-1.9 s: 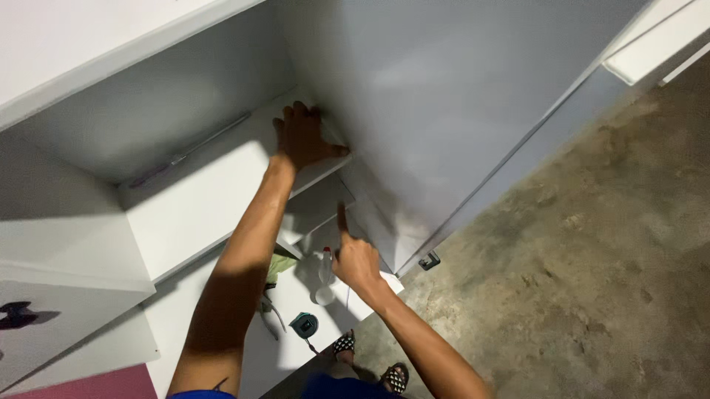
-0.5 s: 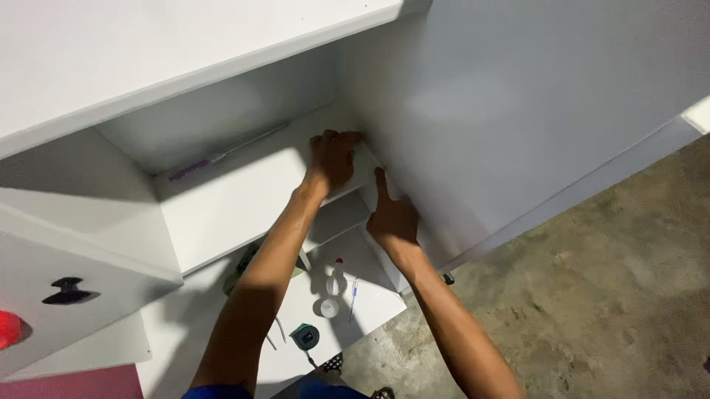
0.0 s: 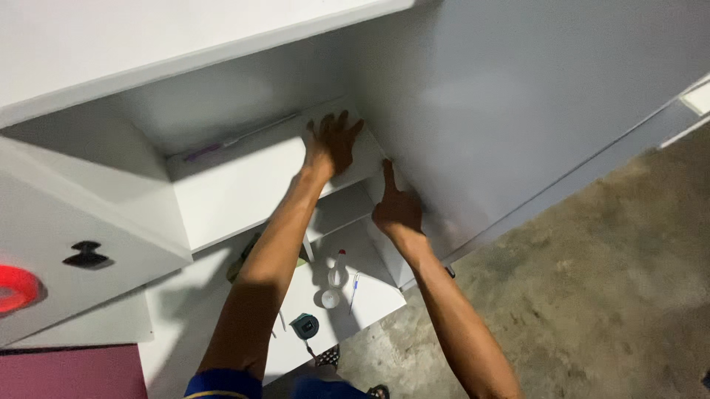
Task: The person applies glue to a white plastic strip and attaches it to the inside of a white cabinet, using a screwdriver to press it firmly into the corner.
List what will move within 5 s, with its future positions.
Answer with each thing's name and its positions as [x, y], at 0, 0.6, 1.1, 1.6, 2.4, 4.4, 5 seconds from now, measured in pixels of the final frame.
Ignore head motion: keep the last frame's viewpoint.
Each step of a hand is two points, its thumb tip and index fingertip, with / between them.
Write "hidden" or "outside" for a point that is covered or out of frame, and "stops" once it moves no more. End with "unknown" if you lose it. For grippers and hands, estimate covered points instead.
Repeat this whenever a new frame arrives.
left hand: [350, 148]/[362, 125] [389, 170]/[380, 142] [382, 185]/[388, 158] [396, 349]/[386, 372] [184, 275]/[186, 269] [326, 324]/[317, 291] [335, 306]/[320, 291]
right hand: [384, 212]/[388, 167] [386, 238]/[389, 200] [416, 335]/[408, 305] [350, 133]/[353, 107] [418, 207]/[417, 157] unknown

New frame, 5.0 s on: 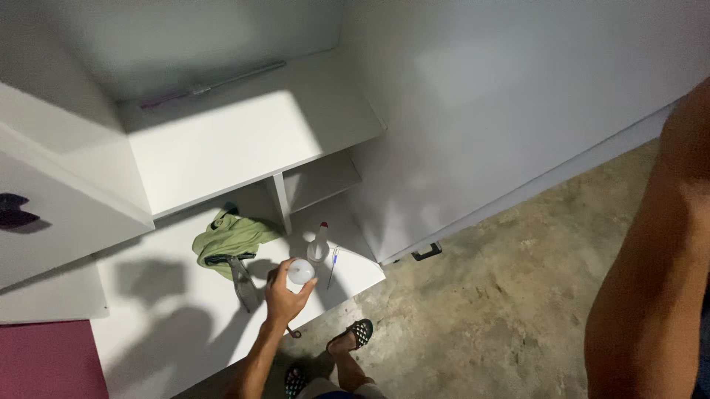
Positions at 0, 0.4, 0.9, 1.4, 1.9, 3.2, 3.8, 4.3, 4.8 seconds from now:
white glue bottle with orange label: [298, 275] [302, 250] [336, 194] [379, 222] [371, 217] [383, 159] [385, 146] [374, 125] [390, 144]
left hand: [316, 283]/[300, 266] [322, 271]/[302, 237] [361, 212]/[334, 188] [381, 159]/[375, 122] [377, 129]/[368, 133] [390, 105]/[382, 105] [380, 91]/[375, 102] [388, 93]/[379, 98] [399, 89]/[372, 107]

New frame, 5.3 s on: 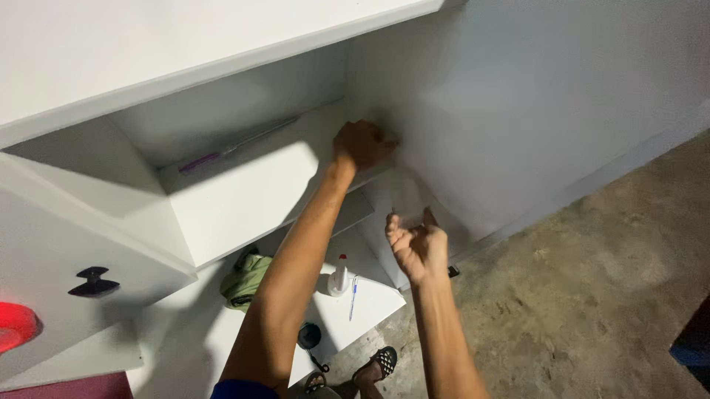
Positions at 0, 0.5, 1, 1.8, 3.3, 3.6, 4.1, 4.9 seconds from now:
white glue bottle with orange label: [407, 202] [395, 250] [287, 178] [263, 156] stops
long screwdriver with purple handle: [235, 147] [235, 147] [234, 147] [336, 237] [408, 168] [416, 182] [426, 193] [434, 199]
left hand: [400, 143]/[379, 157] [389, 162]/[382, 157] [231, 163]/[212, 163] [337, 238]/[330, 231] [347, 142]/[369, 126] [354, 142]/[375, 133] [350, 145]/[375, 138] [354, 146]/[381, 144]
right hand: [427, 215]/[403, 217] [389, 277]/[402, 244] [275, 206]/[296, 168] [355, 242]/[336, 211] [424, 193]/[424, 179] [432, 207]/[429, 185] [446, 224]/[436, 196] [460, 240]/[435, 198]

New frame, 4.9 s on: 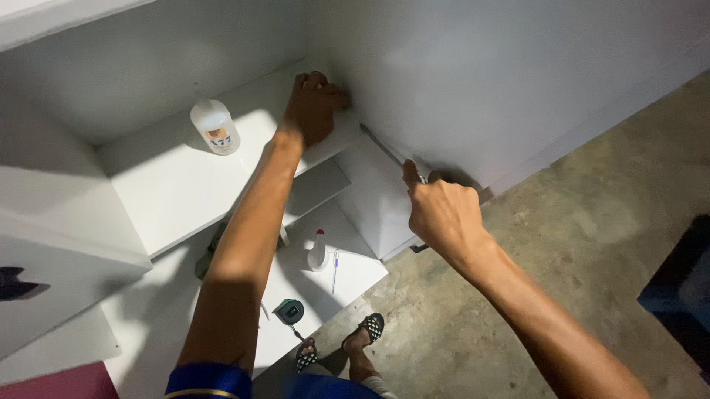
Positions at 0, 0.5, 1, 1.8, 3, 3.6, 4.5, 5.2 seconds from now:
long screwdriver with purple handle: [407, 168] [421, 209] [406, 278] [396, 287] [380, 302] [381, 304] [372, 299] [372, 302]
left hand: [321, 114]/[351, 110] [344, 123]/[361, 123] [346, 121]/[350, 134] [343, 133]/[351, 134] [353, 137]/[361, 139] [340, 141]/[355, 137] [346, 148]/[357, 138] [338, 147]/[356, 131]
right hand: [436, 210]/[410, 167] [433, 245]/[436, 199] [413, 312]/[429, 271] [401, 318]/[414, 279] [384, 334]/[396, 294] [386, 330]/[396, 295] [377, 324]/[387, 290] [377, 327]/[389, 297]

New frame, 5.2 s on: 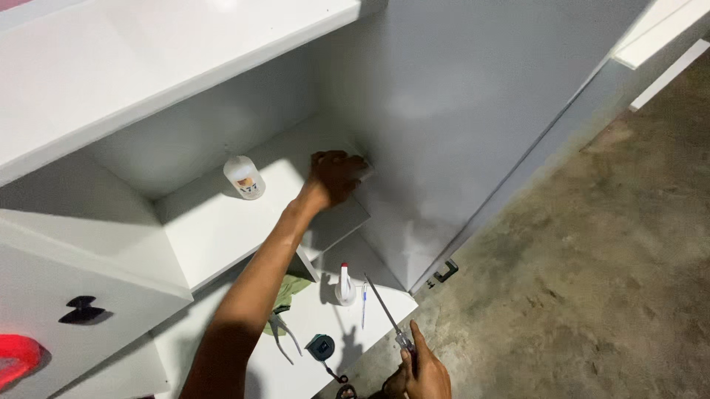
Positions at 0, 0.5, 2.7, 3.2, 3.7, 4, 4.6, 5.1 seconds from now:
long screwdriver with purple handle: [398, 331] [407, 330] [424, 333] [423, 325] [422, 315] [414, 279] [389, 227] [356, 167]
left hand: [352, 183]/[367, 168] [333, 154]/[343, 135] [346, 172]/[370, 156] [318, 143]/[325, 127] [316, 136]/[327, 123] [317, 139]/[329, 124] [311, 139]/[328, 122] [316, 134]/[325, 118]
right hand: [404, 358]/[414, 326] [412, 353]/[422, 324] [437, 349]/[435, 324] unknown

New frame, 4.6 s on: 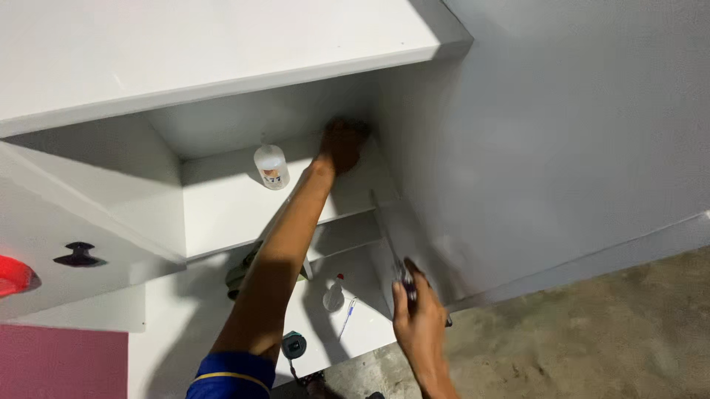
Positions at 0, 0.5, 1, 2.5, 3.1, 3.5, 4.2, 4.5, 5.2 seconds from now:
white glue bottle with orange label: [271, 166] [271, 166] [271, 166] [310, 144] [339, 133] [344, 131] stops
long screwdriver with purple handle: [398, 263] [386, 189] [382, 179] [383, 170] stops
left hand: [352, 146]/[375, 134] [359, 143]/[373, 129] [358, 141]/[376, 128] [320, 158]/[304, 131] [338, 149]/[336, 118] [343, 155]/[339, 115] [347, 146]/[341, 121] [353, 132]/[344, 126] [341, 146]/[336, 135]
right hand: [399, 289]/[408, 264] [386, 213]/[389, 201] [381, 201]/[387, 189] [384, 196]/[391, 183] stops

